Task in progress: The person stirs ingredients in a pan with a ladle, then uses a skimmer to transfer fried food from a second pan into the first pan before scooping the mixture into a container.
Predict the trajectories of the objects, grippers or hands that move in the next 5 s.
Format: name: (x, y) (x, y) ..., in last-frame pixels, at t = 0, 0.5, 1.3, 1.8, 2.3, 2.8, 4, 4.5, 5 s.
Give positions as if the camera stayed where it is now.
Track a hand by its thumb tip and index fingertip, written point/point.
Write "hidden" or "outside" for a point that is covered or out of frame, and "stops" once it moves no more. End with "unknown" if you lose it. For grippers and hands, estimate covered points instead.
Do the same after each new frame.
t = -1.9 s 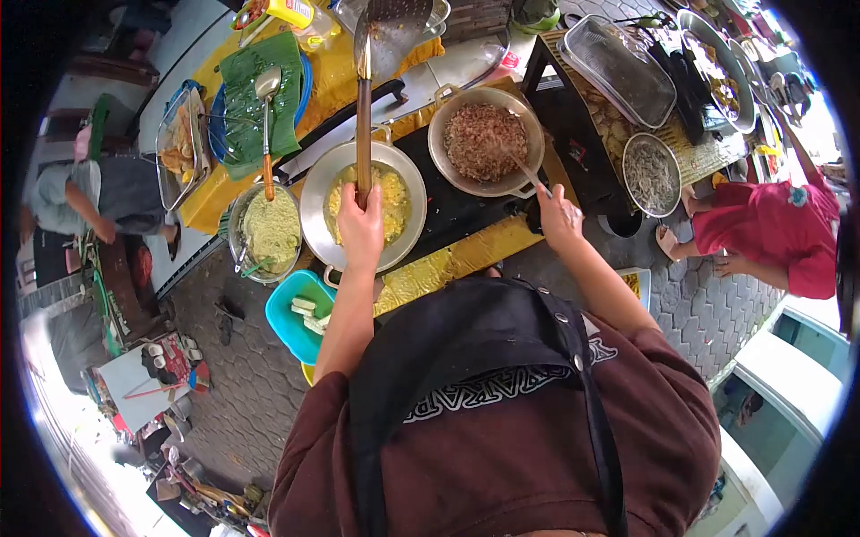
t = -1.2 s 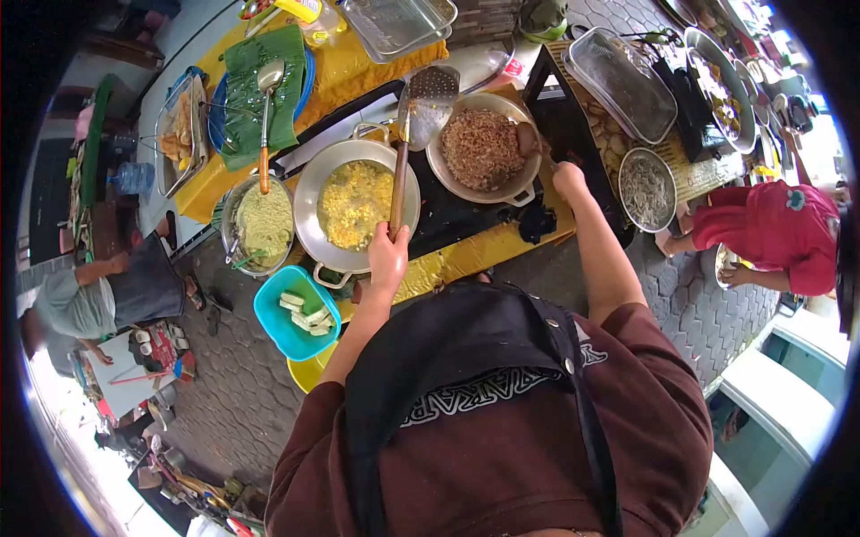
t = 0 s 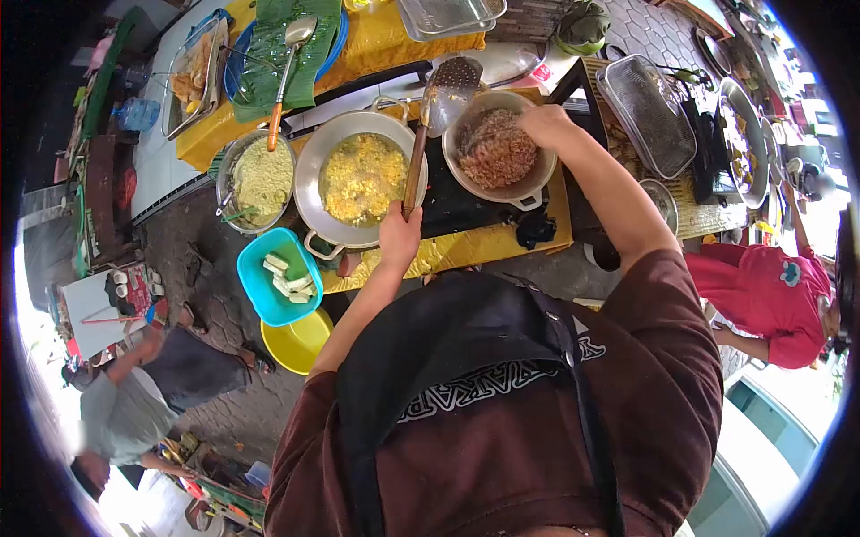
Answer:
metal skimmer with wooden handle: (429, 118) (450, 125) (446, 119) (436, 119) (441, 117) (440, 116) (452, 115) (455, 130) (459, 122)
long metal ladle: (497, 125) (529, 136) (525, 183) (548, 179) (529, 195) (548, 168) (524, 204) (508, 169) (539, 142)
left hand: (419, 208)/(404, 211) (427, 202)/(413, 199) (423, 207)/(408, 204) (415, 202)/(402, 200) (418, 194)/(404, 188) (420, 192)/(406, 188) (432, 183)/(419, 182) (443, 195)/(432, 196) (437, 196)/(426, 195)
right hand: (537, 129)/(531, 125) (574, 157)/(570, 155) (527, 206)/(529, 207) (559, 213)/(560, 212) (539, 222)/(543, 220) (546, 207)/(551, 196) (533, 219)/(534, 221) (515, 201)/(516, 190) (551, 173)/(554, 171)

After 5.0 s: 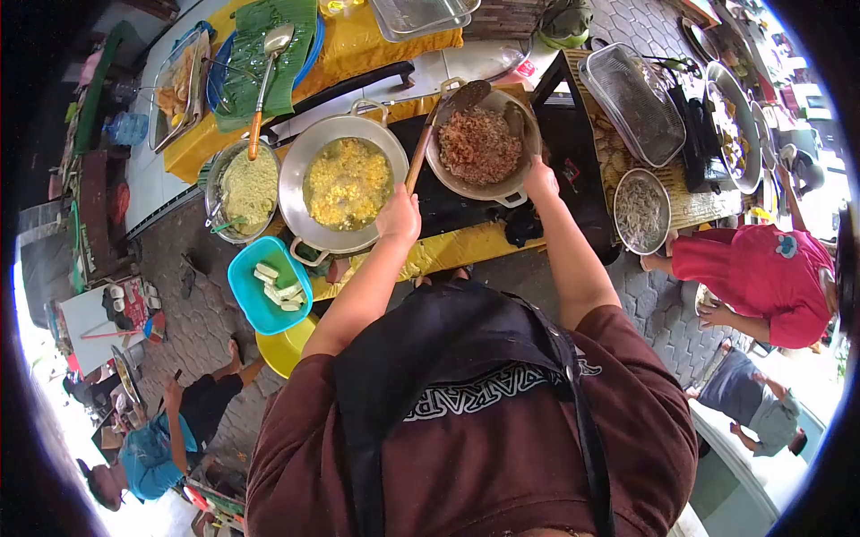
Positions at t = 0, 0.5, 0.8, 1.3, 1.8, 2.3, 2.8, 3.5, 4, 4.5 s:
metal skimmer with wooden handle: (434, 119) (427, 120) (430, 118) (424, 116) (433, 129) (420, 113) (418, 111) (421, 117) (428, 119) (421, 116)
long metal ladle: (520, 136) (526, 163) (527, 148) (536, 157) (499, 174) (473, 177) (476, 144) (493, 172) (485, 185) (479, 185)
right hand: (534, 167)/(537, 164) (534, 202)/(535, 191) (544, 192)/(546, 178) (547, 196)/(550, 186) (505, 197)/(505, 190) (501, 215)/(502, 208) (495, 180)/(496, 168) (524, 214)/(521, 197) (501, 229)/(502, 207) (496, 231)/(497, 210)

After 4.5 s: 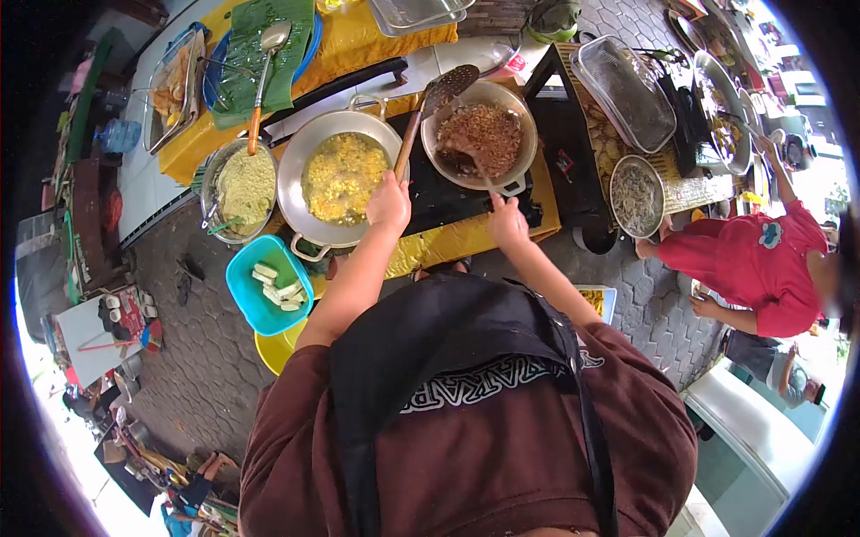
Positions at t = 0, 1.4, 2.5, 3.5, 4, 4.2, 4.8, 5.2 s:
metal skimmer with wooden handle: (423, 106) (419, 107) (444, 144) (466, 160) (465, 168) (465, 166) (465, 134) (465, 131)
long metal ladle: (480, 173) (480, 175) (518, 142) (532, 116) (521, 111) (516, 108) (545, 141) (528, 174)
left hand: (405, 182)/(393, 181) (403, 177)/(392, 176) (467, 208)/(454, 213) (475, 216)/(472, 224) (472, 231)/(469, 241) (472, 234)/(470, 242) (468, 217)/(458, 220) (467, 220)/(451, 217)
right hand: (499, 218)/(498, 197) (502, 208)/(505, 199) (536, 162)/(540, 164) (562, 128)/(559, 124) (550, 120)/(543, 116) (544, 117)/(537, 112) (582, 160)/(573, 149) (568, 198)/(556, 182)

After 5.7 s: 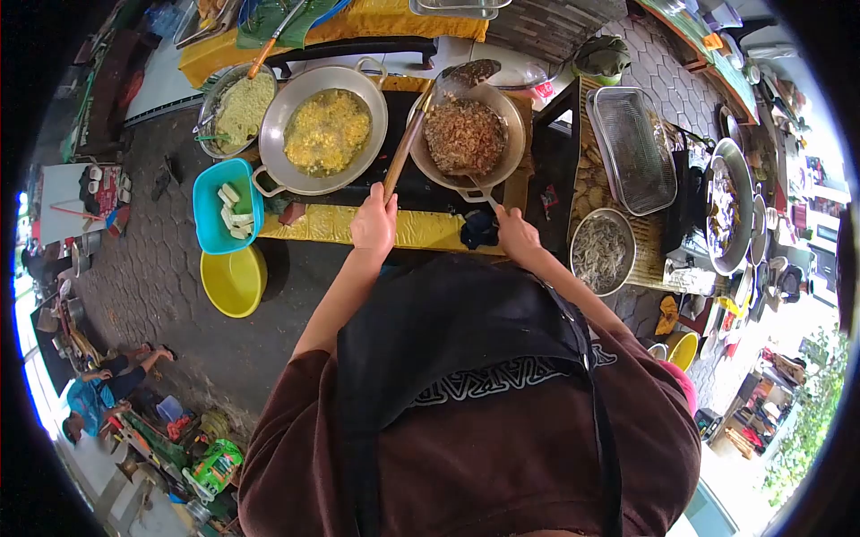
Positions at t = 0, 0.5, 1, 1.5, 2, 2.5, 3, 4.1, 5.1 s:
metal skimmer with wooden handle: (429, 102) (426, 98) (422, 94) (418, 114) (428, 121) (430, 113) (427, 98) hidden (417, 118)
long metal ladle: (481, 188) (448, 140) (479, 128) (496, 134) (507, 135) (498, 161) (470, 151) (515, 146) (517, 160)
right hand: (509, 229)/(504, 210) (468, 186)/(471, 184) (492, 161)/(492, 146) (518, 189)/(514, 160) (517, 197)/(520, 167) (519, 218)/(517, 193) (497, 177)/(490, 161) (536, 175)/(534, 158) (538, 193)/(535, 179)

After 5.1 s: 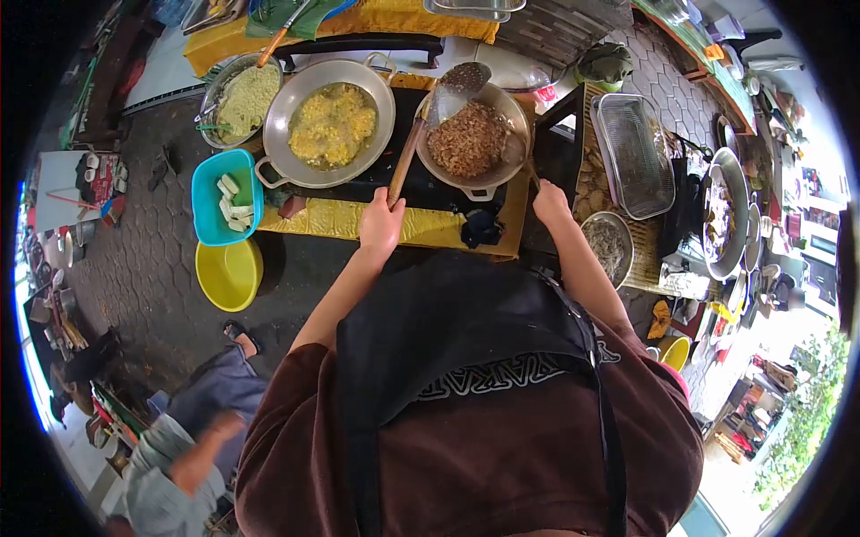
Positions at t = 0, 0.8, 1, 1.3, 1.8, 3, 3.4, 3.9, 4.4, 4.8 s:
metal skimmer with wooden handle: (430, 114) (414, 103) (414, 98) (413, 93) (412, 90) (412, 87) (416, 88) (416, 86) (416, 93) (416, 94)
long metal ladle: (523, 161) (496, 148) (508, 172) (497, 153) (510, 142) (505, 169) (487, 155) (450, 144) (507, 161) (506, 172)
left hand: (403, 198)/(390, 197) (382, 190)/(368, 181) (378, 186)/(365, 176) (375, 180)/(363, 175) (374, 177)/(363, 169) (387, 172)/(373, 164) (392, 170)/(376, 166) (389, 173)/(375, 169) (388, 180)/(374, 175) (386, 182)/(373, 179)
right hand: (542, 194)/(540, 180) (519, 195)/(523, 174) (516, 201)/(520, 188) (514, 196)/(519, 179) (523, 186)/(527, 171) (518, 197)/(521, 187) (493, 181)/(492, 174) (481, 188)/(483, 178) (520, 192)/(524, 183) (516, 206)/(520, 194)

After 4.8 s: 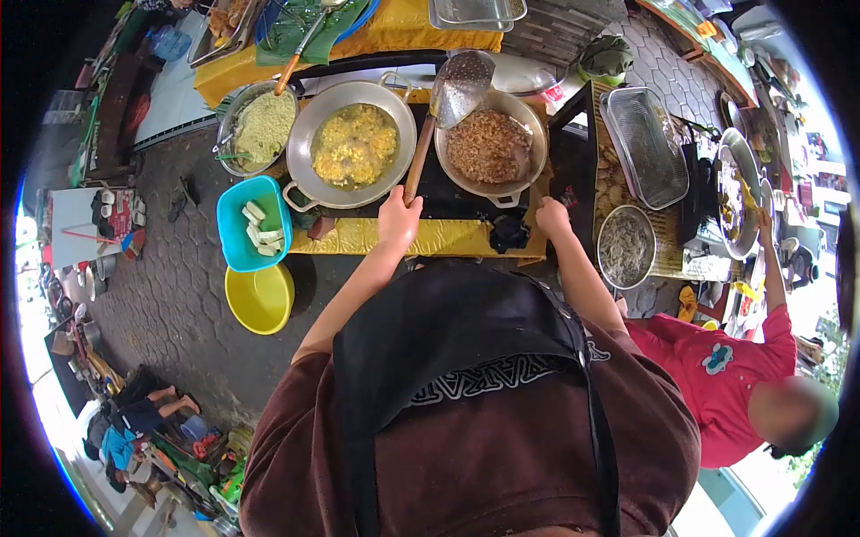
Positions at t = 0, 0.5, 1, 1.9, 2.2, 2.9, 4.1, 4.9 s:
metal skimmer with wooden handle: (439, 111) (441, 117) (436, 123) (464, 134) (477, 144) (484, 147) (402, 166) (256, 256)
long metal ladle: (529, 177) (536, 162) (534, 170) (543, 164) (532, 153) (552, 164) (505, 159) (362, 141)
left hand: (421, 198)/(407, 196) (421, 201)/(408, 198) (420, 204)/(406, 199) (433, 218)/(421, 214) (447, 231)/(434, 223) (455, 223)/(443, 219) (385, 245)/(392, 250) (285, 337)/(291, 333)
right hand: (542, 209)/(544, 198) (540, 197)/(542, 193) (543, 219)/(546, 198) (565, 207)/(568, 190) (546, 189)/(542, 185) (568, 209)/(567, 195) (534, 200)/(530, 201) (381, 165)/(386, 157)

